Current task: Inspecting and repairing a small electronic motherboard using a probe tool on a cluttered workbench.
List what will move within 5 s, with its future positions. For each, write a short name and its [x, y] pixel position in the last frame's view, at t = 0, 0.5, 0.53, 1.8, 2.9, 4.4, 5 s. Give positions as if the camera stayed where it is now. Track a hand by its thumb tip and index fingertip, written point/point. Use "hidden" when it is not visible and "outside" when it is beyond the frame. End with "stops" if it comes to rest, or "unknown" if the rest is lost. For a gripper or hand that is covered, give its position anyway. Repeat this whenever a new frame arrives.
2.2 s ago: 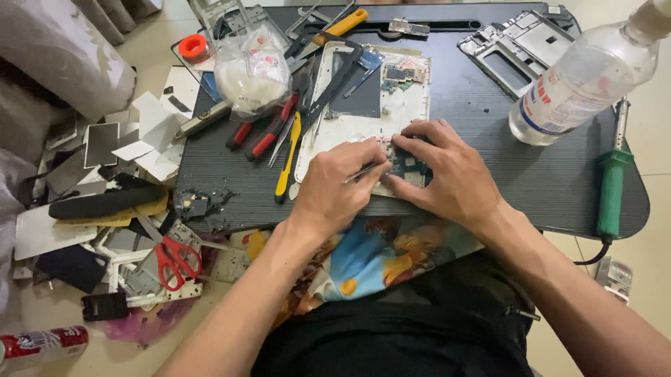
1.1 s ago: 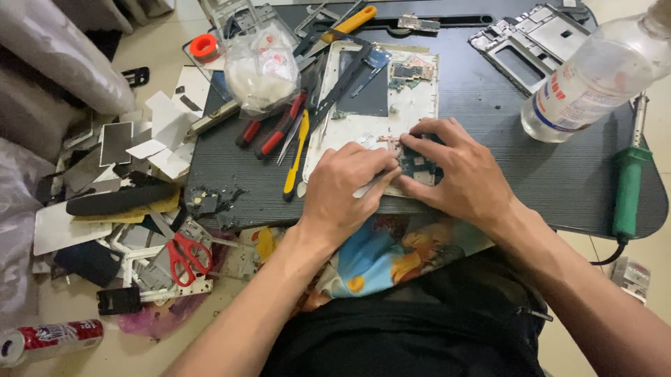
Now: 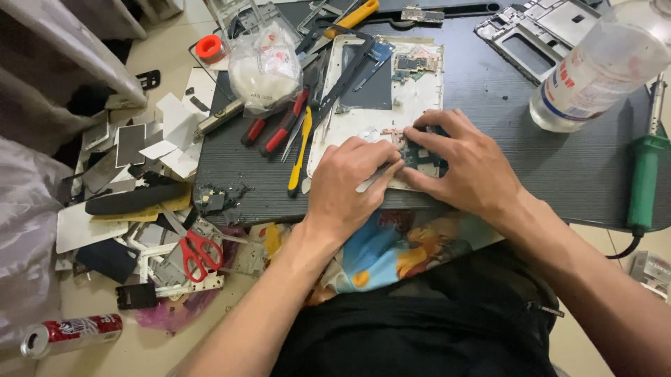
metal tweezers: [374, 176] [373, 172] [374, 171] [375, 175] [378, 166] [360, 144] [359, 143]
left hand: [397, 165]/[400, 164] [395, 163]/[399, 161] [396, 163]/[399, 161] [397, 166]/[400, 165] [398, 158]/[401, 156] [396, 143]/[383, 145] [393, 137]/[384, 140]
right hand: [404, 172]/[408, 131] [403, 171]/[407, 131] [404, 171]/[407, 131] [405, 172]/[408, 131] [405, 171]/[407, 131] [404, 173]/[409, 130] [402, 166]/[418, 119]

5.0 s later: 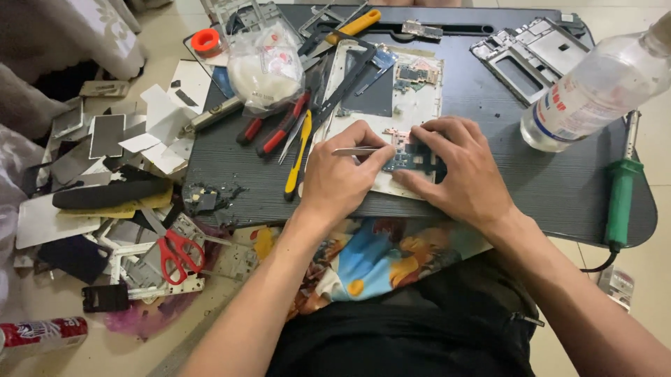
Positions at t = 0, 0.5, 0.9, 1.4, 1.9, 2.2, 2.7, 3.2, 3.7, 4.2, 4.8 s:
metal tweezers: [360, 151] [382, 177] [395, 191] [397, 179] [360, 149] [364, 153] [367, 153] [360, 161] [368, 170] [366, 166] [373, 168]
left hand: [394, 147]/[383, 150] [394, 163]/[394, 166] [400, 168]/[404, 169] [403, 158]/[402, 161] [384, 136]/[376, 139] [396, 145]/[384, 145] [400, 146]/[389, 151] [396, 156]/[387, 158] [403, 167]/[396, 167] [402, 165]/[392, 166] [400, 161]/[394, 165]
right hand: [399, 175]/[415, 130] [401, 178]/[412, 132] [404, 178]/[411, 133] [404, 176]/[412, 133] [409, 170]/[428, 134] [406, 173]/[427, 137] [404, 176]/[421, 139] [406, 180]/[403, 138] stops

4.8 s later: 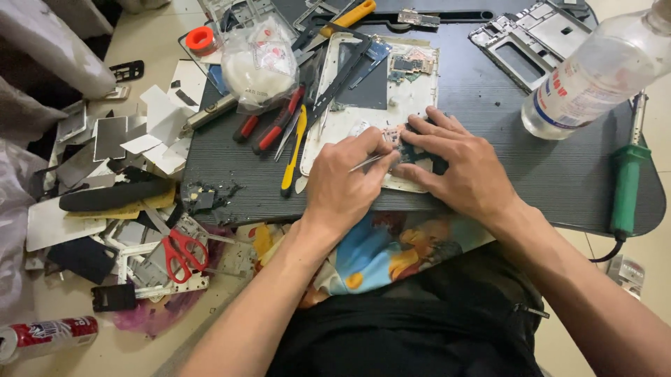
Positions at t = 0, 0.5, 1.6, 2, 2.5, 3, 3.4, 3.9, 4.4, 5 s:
metal tweezers: [368, 161] [369, 162] [363, 153] [363, 149] stops
left hand: [395, 154]/[390, 157] [395, 154]/[389, 158] [393, 145]/[385, 150] [393, 141]/[386, 149] [389, 136]/[382, 144] [389, 136]/[380, 143] [387, 136]/[380, 144] [390, 136]/[382, 144] stops

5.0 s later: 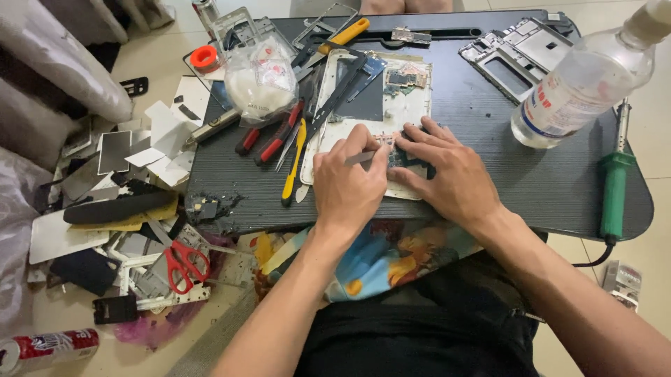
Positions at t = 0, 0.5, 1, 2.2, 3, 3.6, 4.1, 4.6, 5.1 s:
metal tweezers: [363, 156] [364, 158] [362, 165] [365, 173] [368, 175] [362, 154] [359, 139] stops
left hand: [388, 148]/[379, 154] [390, 149]/[381, 156] [390, 157]/[381, 162] [392, 164]/[385, 167] [392, 165]/[385, 167] [392, 148]/[385, 156] [393, 143]/[385, 147] stops

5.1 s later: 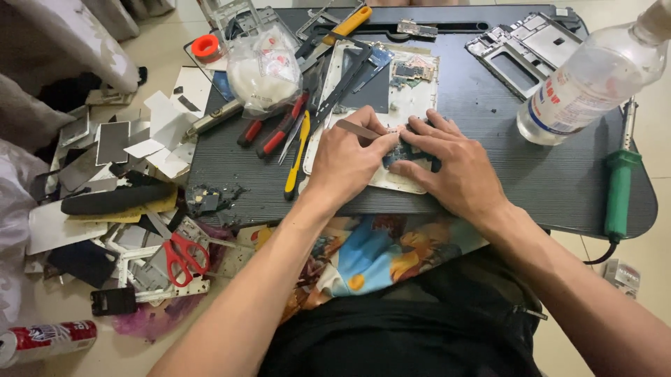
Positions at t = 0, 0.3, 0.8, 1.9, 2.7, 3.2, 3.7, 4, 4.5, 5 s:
blue-green circuit board: [409, 152] [410, 150] [408, 138] stops
metal tweezers: [362, 131] [352, 129] [336, 138] [369, 136] [368, 130] [367, 133] [369, 135] stops
left hand: [397, 135]/[386, 141] [396, 129]/[381, 136] [383, 134]/[364, 136] [403, 145]/[392, 144] [399, 143]/[391, 143] [399, 140]/[392, 141] [403, 142]/[392, 144] stops
right hand: [393, 165]/[399, 131] [397, 167]/[399, 129] [383, 167]/[427, 107] [392, 174]/[423, 121] stops

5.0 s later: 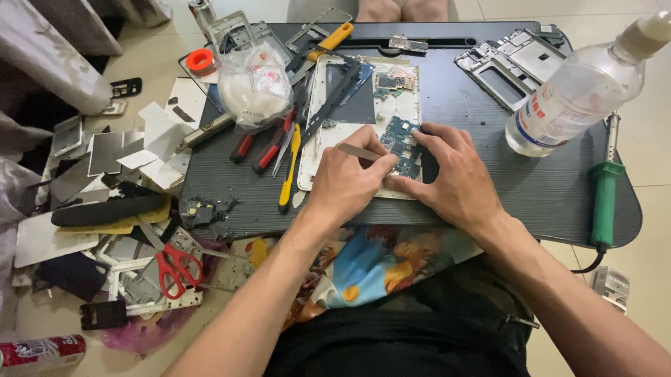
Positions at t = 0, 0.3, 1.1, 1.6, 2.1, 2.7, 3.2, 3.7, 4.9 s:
blue-green circuit board: [402, 148] [402, 147] [402, 149] [401, 148] [402, 148] [399, 148] [415, 138] [449, 100] [431, 136]
metal tweezers: [362, 153] [362, 151] [363, 149] [363, 154] [364, 159] [336, 139] [322, 138] [336, 147] [386, 138]
left hand: [395, 159]/[386, 160] [394, 157]/[386, 158] [393, 156]/[386, 158] [392, 160]/[386, 161] [397, 163]/[386, 163] [373, 135]/[362, 139] [345, 157]/[320, 156] [344, 161]/[316, 159] [395, 140]/[394, 135]
right hand: [388, 182]/[415, 133] [386, 181]/[414, 134] [386, 180]/[415, 133] [388, 181]/[415, 133] [389, 181]/[416, 133] [387, 181]/[416, 133] [396, 170]/[437, 110] [452, 111]/[464, 100] [435, 138]/[464, 109]

